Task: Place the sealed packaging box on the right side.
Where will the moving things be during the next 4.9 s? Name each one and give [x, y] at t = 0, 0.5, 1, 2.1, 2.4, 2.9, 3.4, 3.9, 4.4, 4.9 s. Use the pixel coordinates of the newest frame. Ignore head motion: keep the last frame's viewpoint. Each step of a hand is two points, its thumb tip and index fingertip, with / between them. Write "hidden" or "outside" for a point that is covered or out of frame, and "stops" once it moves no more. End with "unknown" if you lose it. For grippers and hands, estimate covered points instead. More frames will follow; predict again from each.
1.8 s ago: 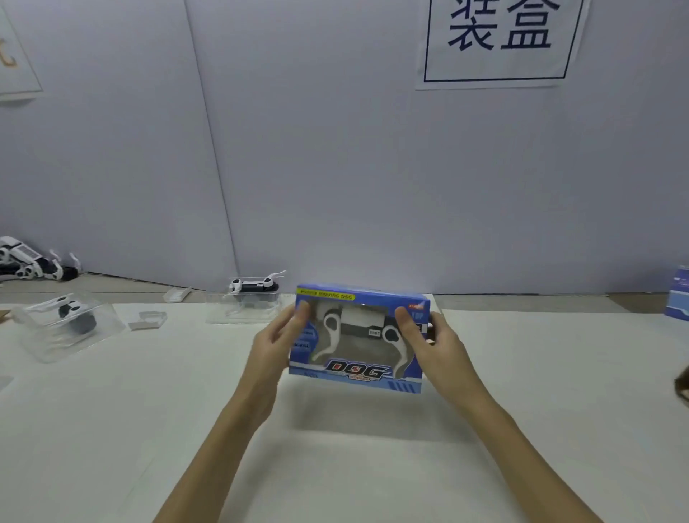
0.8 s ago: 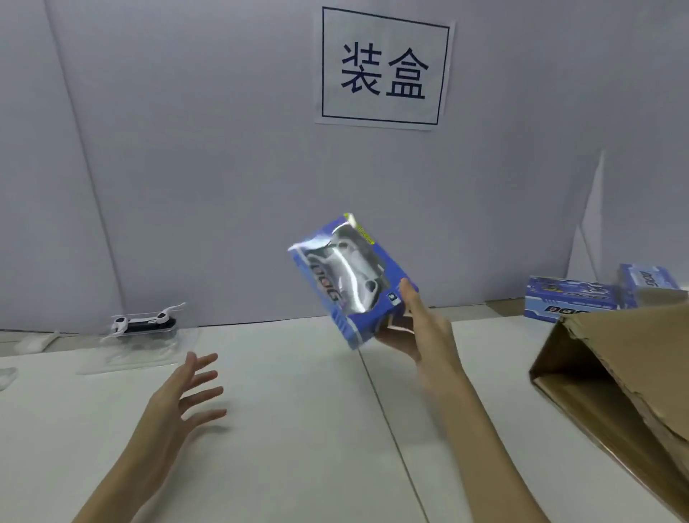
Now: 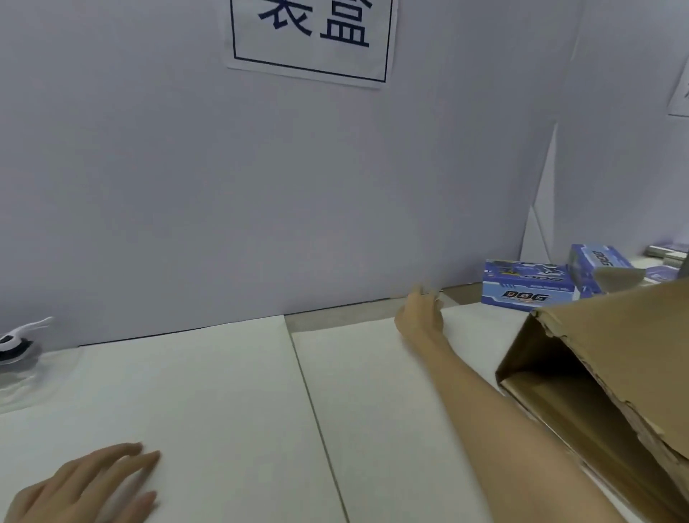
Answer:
blue DOG toy box: [527, 286] [480, 282] [376, 314] [156, 465] [125, 510] outside [155, 511] [70, 426] [107, 423] [87, 422]

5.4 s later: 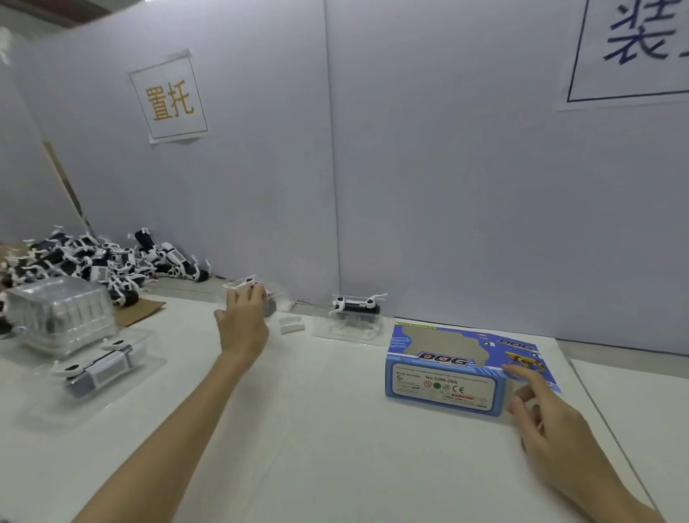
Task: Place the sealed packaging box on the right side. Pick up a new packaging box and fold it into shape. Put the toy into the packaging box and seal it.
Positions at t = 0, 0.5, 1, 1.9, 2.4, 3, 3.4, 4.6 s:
blue DOG toy box: [458, 367] [458, 367] [455, 365] [405, 337] [424, 342] [422, 355] [423, 357] [553, 380]
robot dog toy in clear plastic tray: [252, 295] [498, 318] [596, 358] [551, 372] [546, 375] [529, 375] [533, 378] [562, 376]
left hand: [249, 320]/[259, 298] [471, 362]/[493, 343] [497, 393]/[499, 350] [403, 313]/[405, 295] [419, 324]/[433, 304] [455, 336]/[460, 321] [453, 339]/[466, 324] [570, 410]/[505, 306]
right hand: [513, 403]/[503, 371] [549, 359]/[527, 344] [606, 366]/[630, 372] [578, 375]/[532, 366] [565, 374]/[532, 365] [550, 369]/[547, 352] [551, 370]/[548, 352] [587, 350]/[603, 343]

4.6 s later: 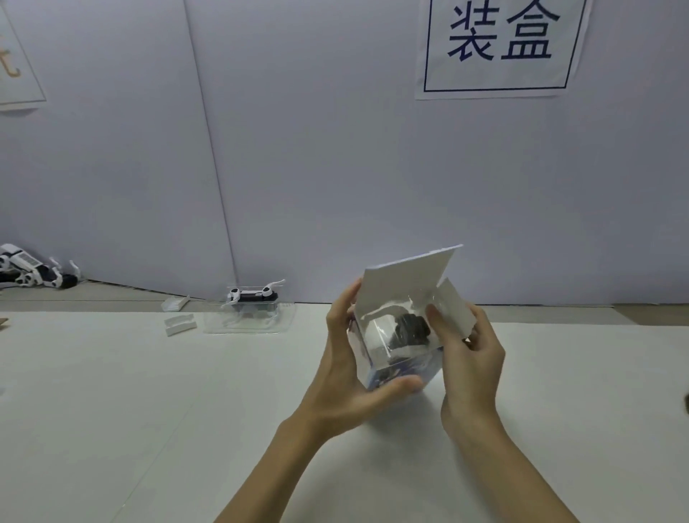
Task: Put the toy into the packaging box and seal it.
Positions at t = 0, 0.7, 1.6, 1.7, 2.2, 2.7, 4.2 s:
blue DOG toy box: [401, 340] [386, 383] [384, 385] [384, 386] [386, 381] [385, 383] [342, 358]
robot dog toy in clear plastic tray: [396, 334] [384, 319] [384, 327] [384, 328] hidden hidden hidden
left hand: [412, 363]/[359, 279] [363, 320]/[363, 301] [359, 315]/[363, 316] [363, 314]/[365, 313] [375, 328]/[330, 296] [358, 323]/[351, 310] [415, 396]/[377, 298]
right hand: [431, 309]/[442, 302] [432, 307]/[408, 294] [440, 309]/[417, 316] [431, 308]/[419, 319] [438, 310]/[415, 296] [445, 315]/[414, 313] [392, 337]/[396, 301]

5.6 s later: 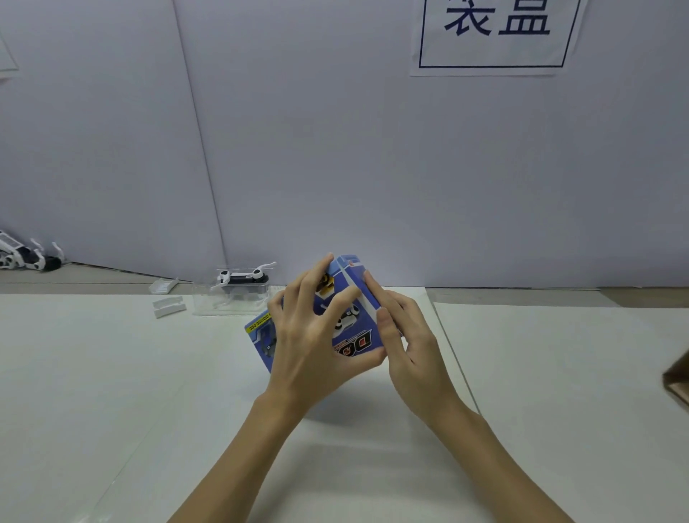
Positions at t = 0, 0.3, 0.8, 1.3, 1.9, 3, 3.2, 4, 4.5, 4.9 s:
blue DOG toy box: [320, 321] [320, 321] [322, 310] [364, 312] [355, 320] [353, 322] [346, 332] [358, 333] [380, 318] [362, 321]
left hand: [387, 335]/[358, 288] [387, 335]/[362, 286] [380, 348]/[347, 262] [363, 351]/[322, 275] [383, 358]/[342, 260] [381, 365]/[380, 285] [382, 369]/[372, 288] [326, 303]/[331, 303] [344, 350]/[336, 279] [305, 312]/[294, 265]
right hand: [377, 314]/[371, 277] [382, 313]/[370, 278] [367, 322]/[372, 281] [392, 315]/[417, 279] [373, 321]/[390, 282] [382, 317]/[396, 286] [386, 320]/[401, 276] [408, 312]/[418, 282] [432, 320]/[416, 311] [414, 309]/[405, 298]

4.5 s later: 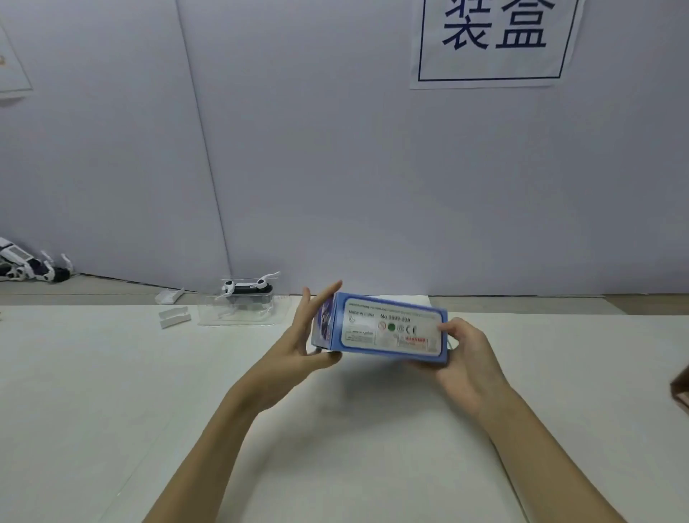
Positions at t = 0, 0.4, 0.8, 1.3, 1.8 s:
blue DOG toy box: [382, 328] [364, 331] [385, 315] [363, 327] [401, 310]
robot dog toy in clear plastic tray: hidden [366, 318] [388, 310] [365, 324] [403, 302]
left hand: [347, 360]/[338, 289] [308, 322]/[297, 275] [336, 311]/[329, 295] [320, 317]/[332, 326] [288, 316]/[315, 319]
right hand: [434, 329]/[419, 320] [416, 318]/[408, 307] [425, 302]/[434, 286] [419, 311]/[413, 301] [452, 299]/[442, 331]

